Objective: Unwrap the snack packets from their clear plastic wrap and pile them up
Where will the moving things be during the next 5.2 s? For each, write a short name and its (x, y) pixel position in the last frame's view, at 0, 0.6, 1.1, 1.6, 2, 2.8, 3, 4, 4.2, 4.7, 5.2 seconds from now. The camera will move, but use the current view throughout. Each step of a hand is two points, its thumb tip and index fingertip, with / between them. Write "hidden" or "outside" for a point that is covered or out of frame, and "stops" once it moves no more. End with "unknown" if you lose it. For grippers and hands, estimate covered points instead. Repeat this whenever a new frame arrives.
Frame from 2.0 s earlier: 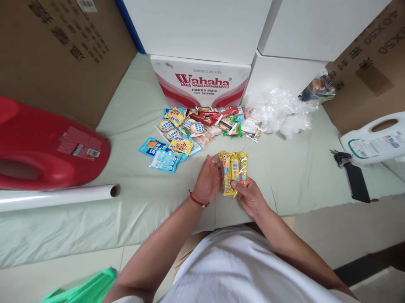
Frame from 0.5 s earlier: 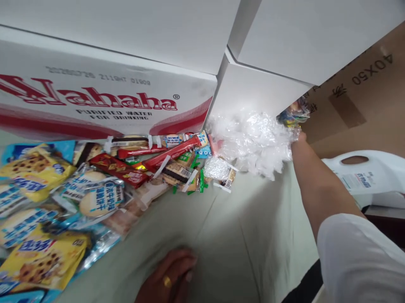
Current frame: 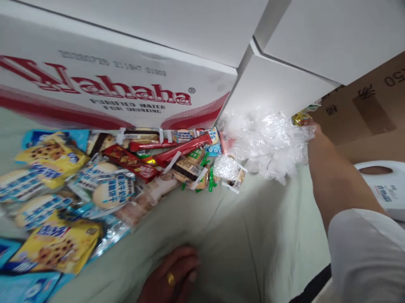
clear plastic wrap sheet: (226, 168) (226, 168) (229, 166) (231, 172) (235, 190) (207, 257) (199, 269) (203, 290) (203, 293) (206, 271) (191, 274)

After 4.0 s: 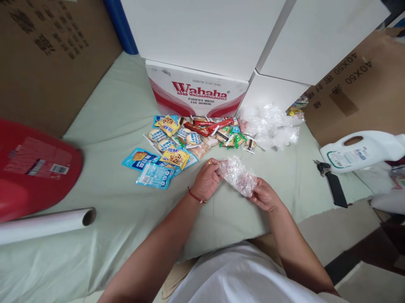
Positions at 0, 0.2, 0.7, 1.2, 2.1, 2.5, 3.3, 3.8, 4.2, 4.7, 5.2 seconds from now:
clear plastic wrap sheet: (237, 176) (237, 178) (238, 170) (230, 173) (231, 173) (234, 171) (246, 180) (235, 172) (253, 175) (246, 168) (244, 180)
left hand: (221, 166)/(216, 167) (222, 168)/(218, 169) (227, 170)/(221, 171) (222, 166)/(222, 173) (216, 160)/(215, 166) (214, 160)/(214, 165) (217, 162)/(215, 166) (219, 166)/(214, 166) (226, 176)/(223, 177) (229, 170)/(224, 171) (203, 189)/(201, 183)
right hand: (247, 181)/(245, 185) (254, 167)/(244, 175) (246, 166)/(244, 170) (240, 171)/(239, 174) (249, 171)/(251, 182) (239, 181)/(243, 188) (277, 196)/(278, 203) (269, 172)/(263, 168) (227, 165)/(231, 165) (232, 171)/(233, 173) (256, 183)/(257, 186)

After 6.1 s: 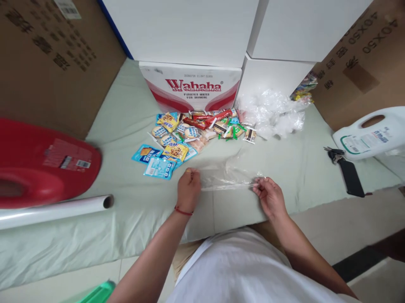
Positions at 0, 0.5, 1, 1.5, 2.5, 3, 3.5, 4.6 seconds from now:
clear plastic wrap sheet: (229, 175) (225, 175) (220, 184) (217, 193) (222, 182) (220, 187) (232, 183) (234, 185)
left hand: (199, 172)/(200, 176) (203, 182)/(205, 189) (222, 189)/(195, 166) (193, 183)/(195, 188) (183, 181)/(183, 185) (184, 181)/(183, 184) (190, 169)/(187, 171) (214, 167)/(215, 161)
right hand: (259, 179)/(262, 183) (232, 174)/(238, 163) (214, 173)/(215, 173) (218, 175)/(223, 180) (246, 165)/(245, 169) (217, 195)/(221, 199) (198, 218)/(201, 216) (209, 221)/(205, 222)

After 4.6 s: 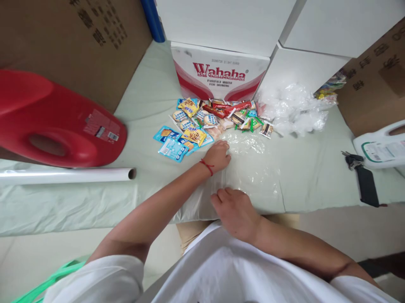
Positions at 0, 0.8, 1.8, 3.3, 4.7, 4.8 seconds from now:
clear plastic wrap sheet: (247, 175) (237, 178) (234, 175) (234, 179) (235, 179) (232, 180)
black and beige snack packet: (238, 118) (238, 118) (241, 111) (233, 164) (230, 165) hidden
green snack packet: hidden hidden hidden (240, 113) (239, 157) (235, 161)
left hand: (228, 156)/(229, 151) (230, 155)/(230, 149) (227, 155)/(227, 144) (222, 150)/(225, 146) (218, 154)/(225, 145) (218, 154)/(225, 145)
right hand: (221, 204)/(217, 205) (232, 179)/(236, 162) (240, 119)/(242, 110) (229, 173)/(230, 159) (237, 165)/(237, 152) (233, 170)/(233, 157)

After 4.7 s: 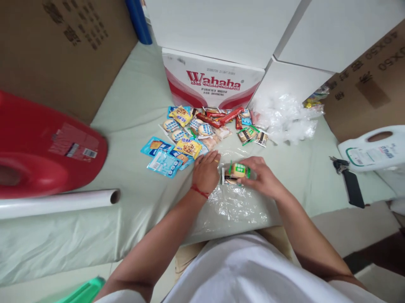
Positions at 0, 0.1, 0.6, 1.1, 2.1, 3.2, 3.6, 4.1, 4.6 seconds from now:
clear plastic wrap sheet: (234, 192) (231, 193) (232, 192) (232, 194) (232, 193) (232, 192) (230, 184) (233, 174) (237, 172)
green snack packet: (239, 171) (234, 174) (232, 176) (232, 178) (227, 177) hidden hidden hidden hidden
green snack packet with dark stripe: (244, 136) (244, 136) (244, 136) (244, 136) (239, 176) (234, 178) stops
left hand: (215, 166)/(222, 156) (215, 166)/(221, 156) (215, 165)/(223, 156) (214, 165)/(221, 157) (213, 165)/(222, 156) (207, 163)/(214, 161) (215, 224)/(215, 179) (195, 172)/(194, 172) (235, 198)/(249, 190)
right hand: (237, 179)/(236, 165) (233, 183)/(232, 170) (234, 185)/(227, 170) (233, 187)/(227, 168) (239, 182)/(232, 165) (247, 220)/(239, 217) (251, 186)/(244, 184) (247, 167)/(244, 165) (269, 157)/(265, 155)

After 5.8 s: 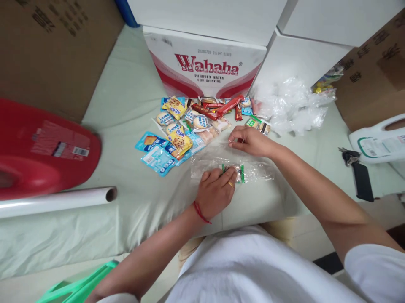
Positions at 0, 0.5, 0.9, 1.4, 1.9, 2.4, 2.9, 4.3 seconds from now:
clear plastic wrap sheet: (233, 167) (232, 175) (220, 180) (222, 179) (232, 173) (238, 169) (237, 170) (223, 175)
green snack packet with dark stripe: (234, 173) (230, 176) (227, 175) (224, 175) (225, 172) (228, 171) (229, 170) (224, 175)
left hand: (233, 182)/(240, 172) (224, 185)/(233, 182) (171, 158)/(174, 159) (205, 190)/(199, 188) (224, 175)/(223, 178) (226, 182)/(231, 167) (227, 181)/(233, 167) (229, 196)/(235, 176)
right hand: (230, 145)/(230, 145) (236, 181)/(223, 175) (235, 191)/(220, 187) (235, 191)/(220, 189) (232, 192)/(219, 186) (252, 153)/(254, 149) (249, 159)/(252, 161) (238, 207)/(227, 202)

